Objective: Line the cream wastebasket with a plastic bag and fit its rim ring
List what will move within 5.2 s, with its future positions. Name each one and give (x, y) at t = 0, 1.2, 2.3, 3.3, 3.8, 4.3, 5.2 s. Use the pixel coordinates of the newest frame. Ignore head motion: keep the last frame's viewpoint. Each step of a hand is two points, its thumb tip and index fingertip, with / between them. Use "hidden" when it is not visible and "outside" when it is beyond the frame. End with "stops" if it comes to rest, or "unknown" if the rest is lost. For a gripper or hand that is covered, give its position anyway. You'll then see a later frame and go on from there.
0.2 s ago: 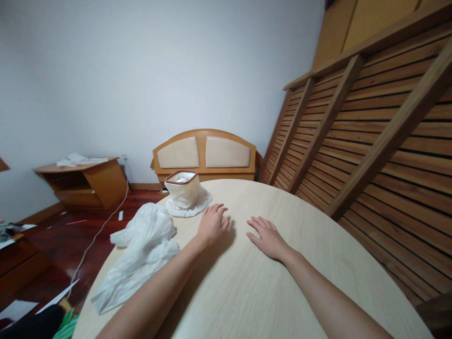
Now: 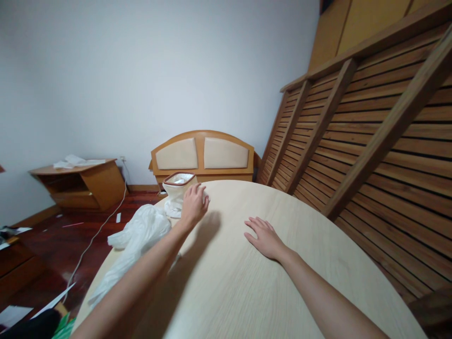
cream wastebasket: (178, 191) (239, 215) (246, 232) stops
brown rim ring: (179, 179) (235, 196) (245, 213) stops
white plastic bag: (177, 200) (241, 227) (248, 244) (246, 246) stops
left hand: (207, 197)/(207, 188) (233, 212)/(236, 210) (242, 237)/(239, 192) (241, 242)/(237, 194) (237, 241)/(236, 195) (240, 239)/(237, 195) (242, 239)/(243, 198)
right hand: (246, 234)/(245, 223) (268, 203)/(264, 207) (244, 221)/(242, 197) (242, 238)/(236, 200) (246, 238)/(240, 199) (251, 242)/(246, 193) (250, 238)/(245, 194)

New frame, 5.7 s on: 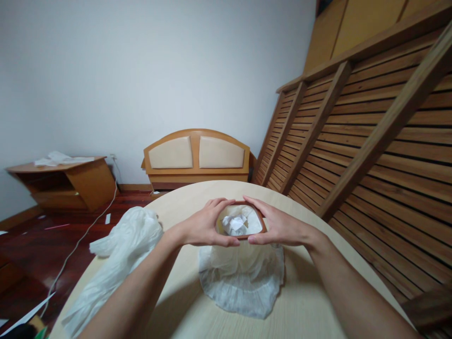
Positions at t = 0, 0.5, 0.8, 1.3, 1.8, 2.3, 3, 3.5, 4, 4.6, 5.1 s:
brown rim ring: (240, 219) (241, 220) (240, 219) (238, 219) (238, 217) (239, 213) (260, 192) (278, 208) (287, 214) (289, 214) (293, 215)
white plastic bag: (242, 262) (241, 264) (240, 264) (238, 262) (238, 261) (238, 260) (239, 261) (239, 259) (238, 259) (239, 256) (243, 252)
left hand: (239, 247)/(240, 202) (238, 249)/(240, 200) (238, 249)/(240, 200) (237, 246)/(237, 199) (236, 241)/(234, 198) (234, 237)/(232, 190) (243, 243)/(233, 189) (244, 243)/(236, 204) (244, 243)/(236, 205) (245, 240)/(240, 201) (242, 216)/(237, 196)
right hand: (246, 244)/(240, 196) (247, 245)/(239, 196) (247, 243)/(241, 195) (244, 240)/(240, 197) (244, 237)/(239, 197) (251, 238)/(245, 190) (260, 211)/(267, 176) (270, 213)/(290, 202) (279, 215)/(304, 214) (269, 201)/(274, 198) (254, 212)/(252, 202)

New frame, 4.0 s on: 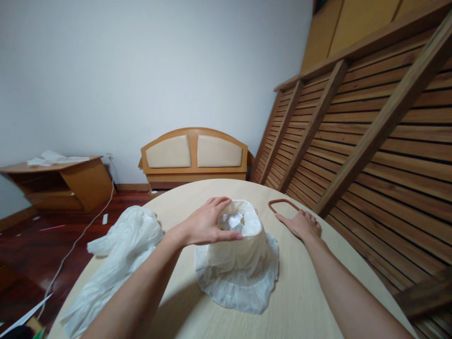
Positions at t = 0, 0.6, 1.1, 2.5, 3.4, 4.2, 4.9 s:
cream wastebasket: (237, 241) (239, 238) (242, 234) (233, 217) (233, 216) (228, 233) (228, 233)
white plastic bag: (237, 255) (238, 252) (242, 248) (233, 227) (232, 219) (235, 214) (233, 211)
left hand: (243, 240)/(235, 203) (244, 236)/(239, 199) (241, 213)/(236, 193) (230, 209)/(229, 211) (232, 205)/(231, 205) (225, 207)/(224, 209) (207, 201)/(208, 202)
right hand: (277, 212)/(302, 210) (268, 198)/(272, 196) (253, 209)/(251, 200) (248, 255)/(239, 259) (241, 244)/(239, 248) (248, 205)/(241, 202) (252, 200)/(245, 200)

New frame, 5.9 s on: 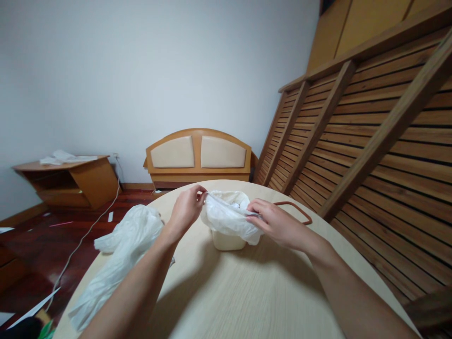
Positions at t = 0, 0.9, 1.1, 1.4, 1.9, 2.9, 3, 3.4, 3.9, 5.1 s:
white plastic bag: (231, 216) (231, 216) (232, 218) (235, 219) (235, 221) (235, 222) (235, 222) (234, 223) (236, 221) (242, 233)
left hand: (206, 194)/(207, 195) (208, 185)/(211, 183) (220, 192)/(224, 191) (231, 216)/(239, 218) (239, 214)/(237, 213) (231, 221)/(235, 222) (230, 215)/(233, 214) (234, 216)/(234, 217) (225, 213)/(225, 216) (220, 191)/(220, 179)
right hand: (247, 217)/(247, 220) (249, 207)/(244, 208) (245, 209)/(242, 209) (245, 210)/(235, 197) (240, 212)/(237, 214) (244, 210)/(238, 211) (243, 209)/(240, 210) (240, 213)/(240, 212) (257, 204)/(249, 202) (260, 200)/(254, 197)

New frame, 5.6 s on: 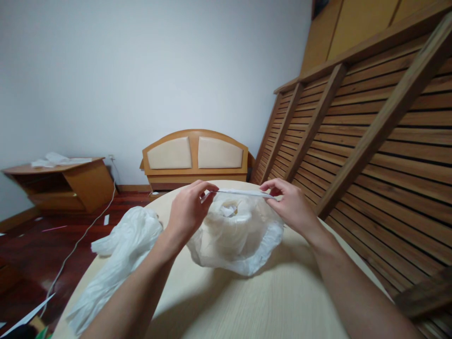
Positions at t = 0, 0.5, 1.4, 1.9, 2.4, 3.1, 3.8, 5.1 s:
white plastic bag: (236, 231) (234, 221) (246, 207) (243, 200) (238, 197) (235, 196) (232, 196) (245, 221)
left hand: (212, 193)/(217, 192) (204, 188)/(204, 187) (200, 231)/(202, 224) (206, 191)/(205, 183) (196, 179)/(196, 181) (182, 180)/(178, 178) (177, 175)/(174, 178) (231, 200)/(228, 201)
right hand: (266, 195)/(260, 192) (277, 186)/(277, 184) (305, 179)/(311, 177) unknown

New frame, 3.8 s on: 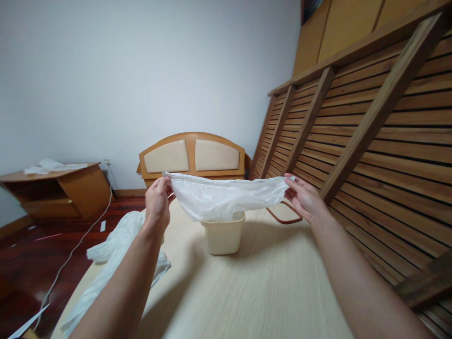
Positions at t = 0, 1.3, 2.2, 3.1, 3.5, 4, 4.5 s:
white plastic bag: (226, 198) (238, 221) (222, 209) (236, 226) stops
left hand: (171, 179)/(169, 181) (223, 202)/(221, 203) (172, 183)/(175, 182) (228, 209)/(236, 209) (226, 208)/(226, 214) (225, 199)/(228, 201) (229, 204)/(226, 201)
right hand: (282, 177)/(287, 175) (246, 212)/(242, 209) (257, 236)/(255, 232) (251, 221)/(241, 215) (239, 231)/(248, 220) (244, 255)/(248, 258) (241, 208)/(243, 214)

